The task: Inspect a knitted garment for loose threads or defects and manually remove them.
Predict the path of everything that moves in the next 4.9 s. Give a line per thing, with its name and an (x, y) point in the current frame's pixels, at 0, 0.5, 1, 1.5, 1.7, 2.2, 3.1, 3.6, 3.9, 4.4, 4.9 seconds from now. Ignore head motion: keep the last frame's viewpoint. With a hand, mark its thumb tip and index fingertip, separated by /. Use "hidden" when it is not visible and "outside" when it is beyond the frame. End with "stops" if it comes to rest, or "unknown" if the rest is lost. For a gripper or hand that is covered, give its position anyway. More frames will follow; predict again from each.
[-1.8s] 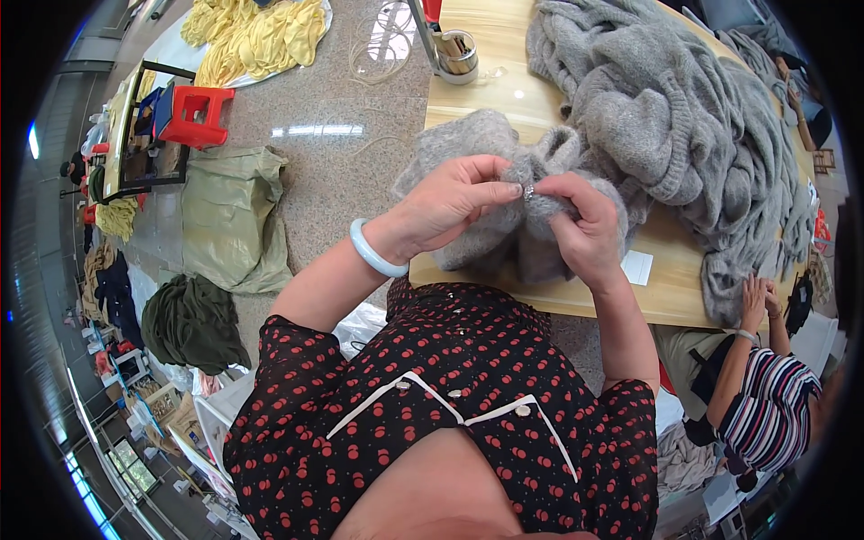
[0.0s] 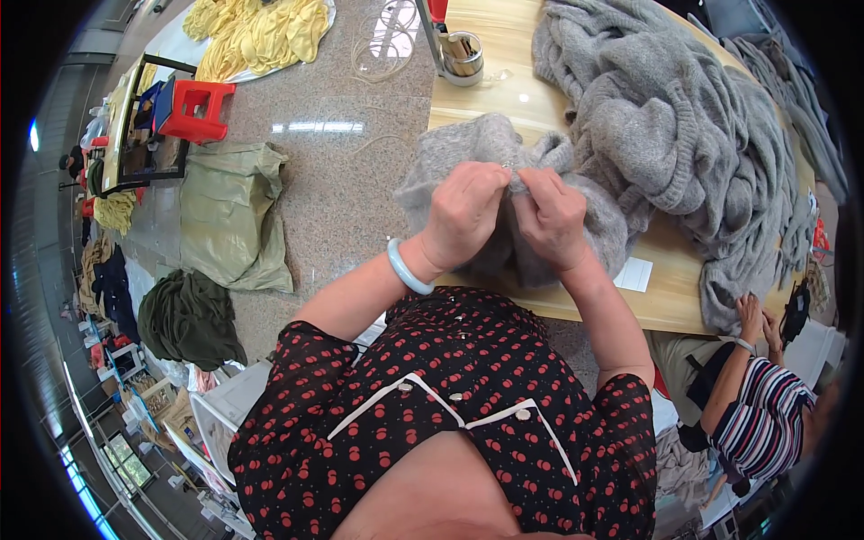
left hand: (501, 185)/(507, 179) (489, 195)/(495, 191) (495, 197)/(501, 192) (503, 205)/(507, 195) (503, 183)/(511, 169) (510, 181)/(516, 178) (466, 224)/(465, 221) (482, 204)/(482, 205) (480, 200)/(482, 200) (492, 198)/(491, 197) (482, 188)/(484, 185)
right hand: (523, 191)/(522, 175) (523, 198)/(516, 178) (517, 195)/(516, 176) (536, 196)/(524, 179) (547, 196)/(534, 178) (553, 186)/(540, 172) (583, 186)/(579, 180) (535, 206)/(530, 201) (500, 207)/(498, 200) (505, 195)/(502, 195) (496, 194)/(493, 193)

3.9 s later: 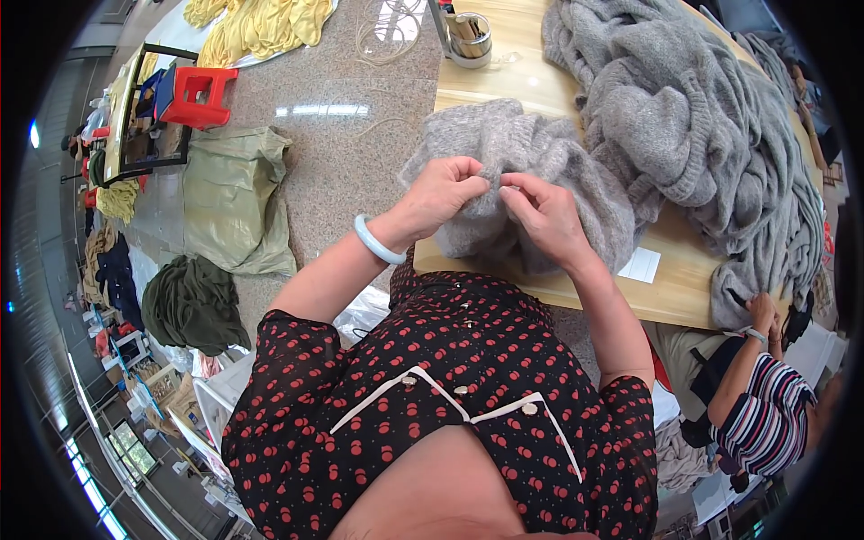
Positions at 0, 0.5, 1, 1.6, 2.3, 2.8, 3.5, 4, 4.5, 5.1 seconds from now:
left hand: (487, 184)/(490, 185) (500, 183)/(499, 181) (489, 172)/(491, 169) (493, 178)/(496, 171) (491, 177)/(493, 177) (490, 182)/(488, 185) (480, 193)/(479, 191) (507, 152)/(516, 153) (496, 177)/(500, 166) (487, 175)/(503, 163)
right hand: (508, 192)/(506, 185) (514, 180)/(510, 179) (504, 179)/(500, 178) (508, 183)/(506, 184) (505, 182)/(500, 184) (509, 198)/(509, 184) (602, 188)/(598, 171) (543, 189)/(531, 165) (528, 182)/(518, 166) (530, 176)/(510, 149)

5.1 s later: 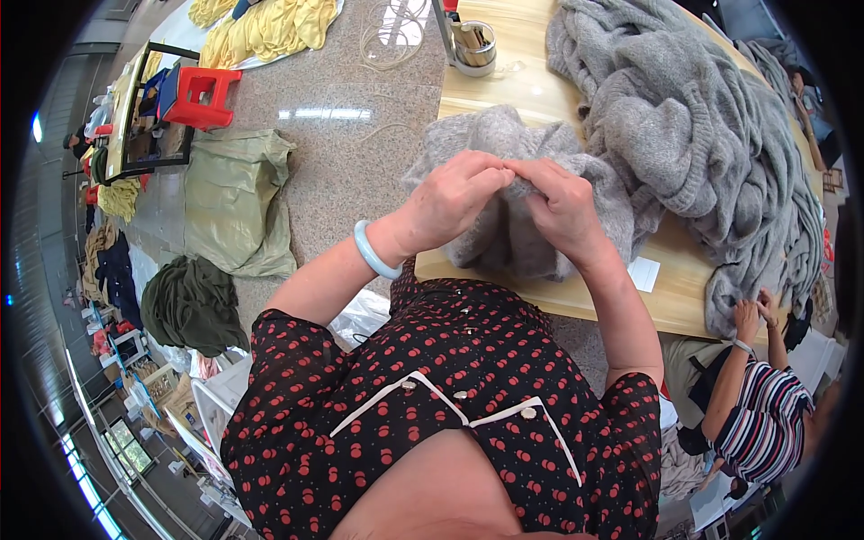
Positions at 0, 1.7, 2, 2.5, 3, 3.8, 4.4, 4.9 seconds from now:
left hand: (491, 187)/(507, 174) (492, 192)/(493, 197) (473, 211)/(475, 215) (488, 238)/(492, 237) (499, 219)/(503, 219) (510, 195)/(514, 191) (505, 201)/(503, 199) (504, 206)/(498, 203)
right hand: (533, 188)/(514, 161) (553, 171)/(546, 149) (559, 175)/(548, 155) (579, 197)/(574, 189) (562, 214)/(562, 190) (523, 200)/(523, 199) stops

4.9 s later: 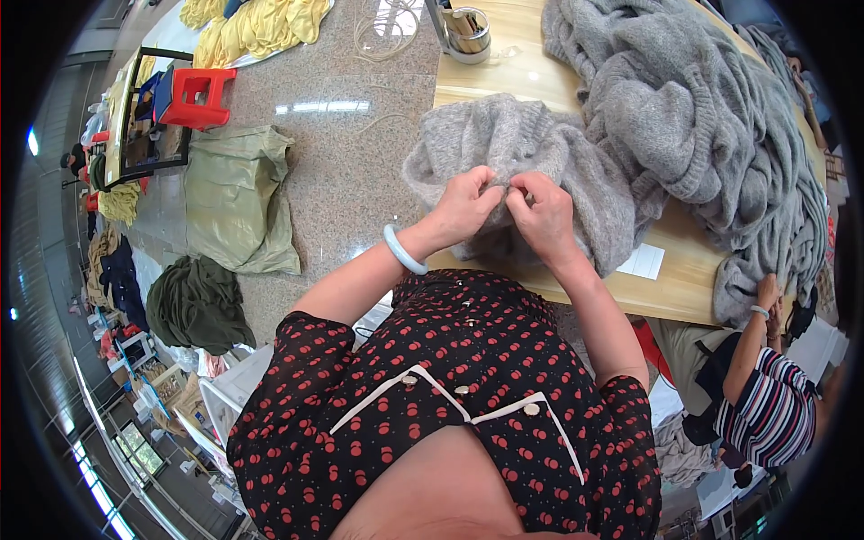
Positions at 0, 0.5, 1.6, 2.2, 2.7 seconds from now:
left hand: (503, 194)/(497, 192) (497, 191)/(494, 185) (513, 168)/(518, 158) (501, 173)/(504, 163) (495, 176)/(503, 166)
right hand: (517, 188)/(516, 184) (513, 193)/(513, 186) (561, 197)/(550, 173) (539, 182)/(526, 163) (526, 177)/(510, 150)

